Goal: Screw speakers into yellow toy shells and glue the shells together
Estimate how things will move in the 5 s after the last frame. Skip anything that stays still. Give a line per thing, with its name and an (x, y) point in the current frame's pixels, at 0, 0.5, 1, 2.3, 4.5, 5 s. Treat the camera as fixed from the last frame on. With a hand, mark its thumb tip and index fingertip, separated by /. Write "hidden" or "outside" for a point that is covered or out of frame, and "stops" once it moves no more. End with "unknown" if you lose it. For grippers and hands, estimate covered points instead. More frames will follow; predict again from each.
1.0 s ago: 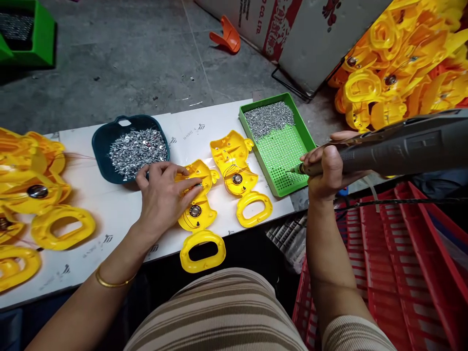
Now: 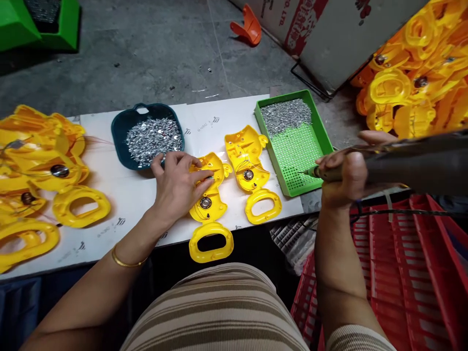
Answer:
dark grey electric screwdriver: (399, 166) (245, 151) (220, 140) (289, 159) (376, 171) (380, 173)
yellow toy shell with ring handle and speaker: (208, 205) (202, 198) (198, 198) (189, 200) (193, 207) (193, 207)
yellow toy shell with ring handle and speaker: (249, 175) (249, 175) (249, 175) (249, 175) (248, 183) (243, 183)
left hand: (211, 176)/(212, 173) (211, 170)/(213, 170) (211, 169)/(210, 169) (206, 172)/(210, 172) (248, 162)/(258, 159) (246, 159)/(253, 159)
right hand: (357, 151)/(362, 141) (228, 146)/(232, 145) (192, 136)/(206, 125) (258, 167)/(256, 145) (353, 152)/(348, 141) (405, 159)/(353, 168)

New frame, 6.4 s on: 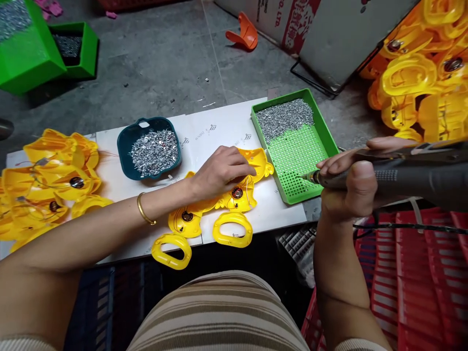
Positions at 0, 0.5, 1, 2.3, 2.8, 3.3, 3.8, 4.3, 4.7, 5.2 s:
dark grey electric screwdriver: (399, 177) (387, 174) (376, 171) (361, 175) (334, 168) (315, 168) (342, 163) (335, 152) (333, 162) (330, 201)
yellow toy shell with ring handle and speaker: (238, 194) (237, 193) (241, 194) (242, 193) (243, 192) (245, 189) (246, 190) (253, 187) (254, 184) (251, 192)
left hand: (246, 173)/(252, 175) (253, 174)/(251, 175) (247, 172)/(254, 175) (251, 170)/(255, 167) (252, 169)/(256, 164) (248, 167)/(252, 161) (251, 167)/(253, 161) (251, 162)/(254, 158) (254, 163)/(256, 158) (252, 165)/(258, 164)

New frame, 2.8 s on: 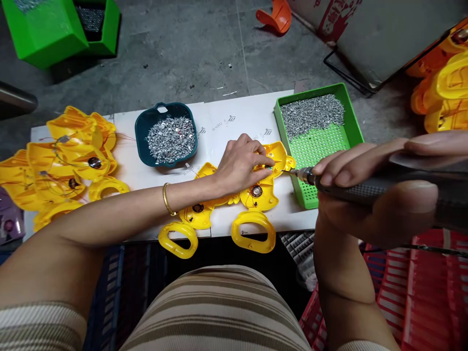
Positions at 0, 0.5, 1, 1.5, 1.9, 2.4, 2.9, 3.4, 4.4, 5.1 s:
dark grey electric screwdriver: (409, 188) (379, 184) (409, 181) (401, 166) (399, 179) (382, 224) (376, 221) (400, 220) (364, 179) (352, 177)
yellow toy shell with ring handle and speaker: (257, 192) (259, 190) (261, 191) (267, 187) (269, 185) (266, 194) (260, 202) (256, 203) (253, 202) (252, 202)
left hand: (270, 168)/(274, 164) (267, 167)/(271, 161) (269, 167)/(271, 161) (269, 161)/(273, 157) (273, 162)/(276, 158) (272, 165)/(277, 164) (269, 178)/(272, 178) (266, 173)/(267, 169) (268, 178)/(267, 178) (267, 178)/(266, 178)
right hand: (421, 187)/(356, 186) (442, 173)/(389, 175) (393, 170)/(343, 174) (384, 154)/(337, 167) (385, 172)/(336, 179) (381, 205)/(330, 204) (375, 204)/(338, 200) (398, 197)/(359, 198) (323, 158)/(342, 139) (324, 156)/(343, 134)

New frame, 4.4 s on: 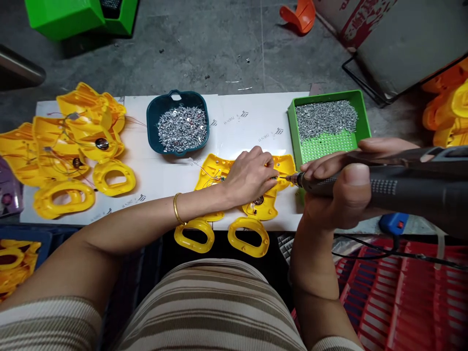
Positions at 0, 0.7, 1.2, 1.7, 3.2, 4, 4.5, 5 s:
dark grey electric screwdriver: (391, 185) (380, 182) (374, 182) (370, 177) (422, 198) (418, 215) (415, 227) (436, 277)
yellow toy shell with ring handle and speaker: (207, 202) (207, 202) (207, 202) (207, 202) (229, 192) (217, 192) stops
left hand: (275, 178)/(274, 178) (274, 178)/(273, 177) (275, 177)/(272, 178) (277, 173)/(269, 179) (252, 206)/(263, 183) (188, 125)/(188, 125) (186, 121)/(187, 122) (193, 136)/(196, 135)
right hand: (351, 161)/(370, 144) (352, 159)/(376, 139) (334, 168)/(343, 144) (303, 164)/(306, 172) (350, 183)/(365, 165) unknown

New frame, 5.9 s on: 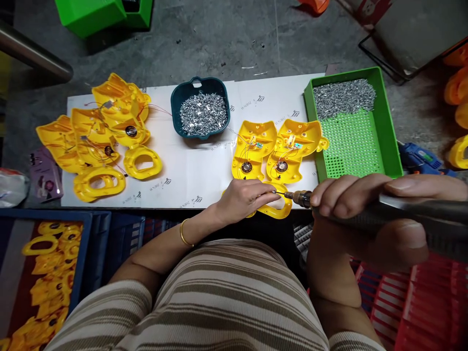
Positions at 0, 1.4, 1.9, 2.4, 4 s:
dark grey electric screwdriver: (402, 216) hidden (394, 169) (418, 164) (389, 189)
left hand: (279, 195)/(274, 193) (290, 206)/(296, 190) (291, 203)/(294, 192) (301, 212)/(301, 196) (271, 192)/(275, 179)

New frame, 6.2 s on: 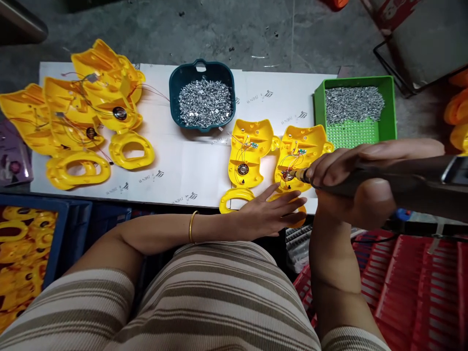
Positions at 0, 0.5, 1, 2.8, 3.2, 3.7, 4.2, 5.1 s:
dark grey electric screwdriver: hidden (375, 172) (372, 173) (374, 184) (357, 202) (342, 196) (335, 181) (309, 154)
yellow toy shell with ring handle and speaker: (290, 175) (290, 174) (288, 174) (280, 168) stops
left hand: (279, 234)/(303, 214) (285, 216)/(300, 214) (288, 216)/(302, 212) (239, 153)/(246, 153) (258, 184)/(256, 185) (259, 188)/(258, 189) (251, 187)/(247, 171) (249, 186)/(233, 147)

